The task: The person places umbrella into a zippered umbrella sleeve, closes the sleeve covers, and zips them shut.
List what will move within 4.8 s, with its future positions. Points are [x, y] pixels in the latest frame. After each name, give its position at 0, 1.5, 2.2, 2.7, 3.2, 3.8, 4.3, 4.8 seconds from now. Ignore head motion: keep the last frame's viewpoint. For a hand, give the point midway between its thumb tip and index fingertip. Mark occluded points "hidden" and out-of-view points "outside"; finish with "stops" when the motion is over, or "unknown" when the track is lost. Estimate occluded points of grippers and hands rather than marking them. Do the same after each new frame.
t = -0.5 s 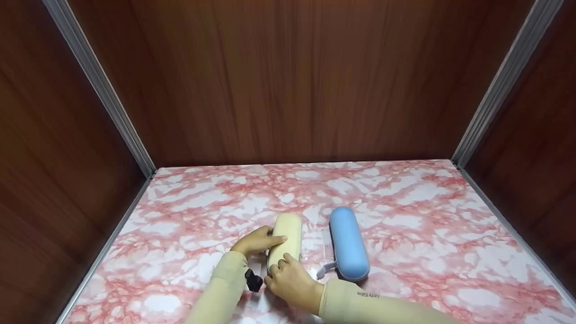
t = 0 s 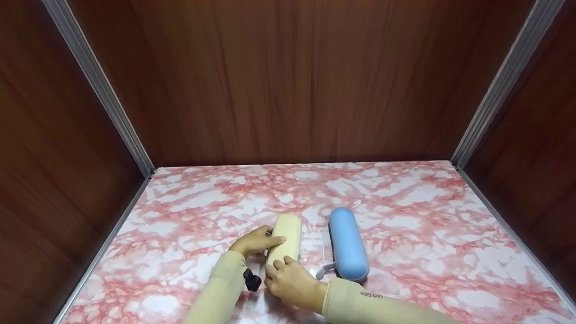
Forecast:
right hand: [280, 277] [284, 276] [290, 276] [297, 279] [299, 277] [305, 274] [304, 277] [307, 273]

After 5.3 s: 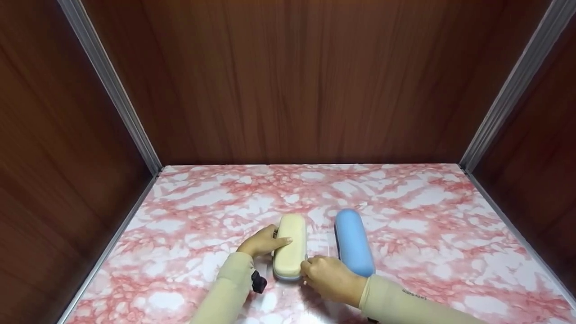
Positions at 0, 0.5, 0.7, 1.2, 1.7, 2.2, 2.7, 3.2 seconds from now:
right hand: [311, 272] [314, 265] [316, 262] [316, 262] [316, 261] [323, 261] [334, 252] [359, 238]

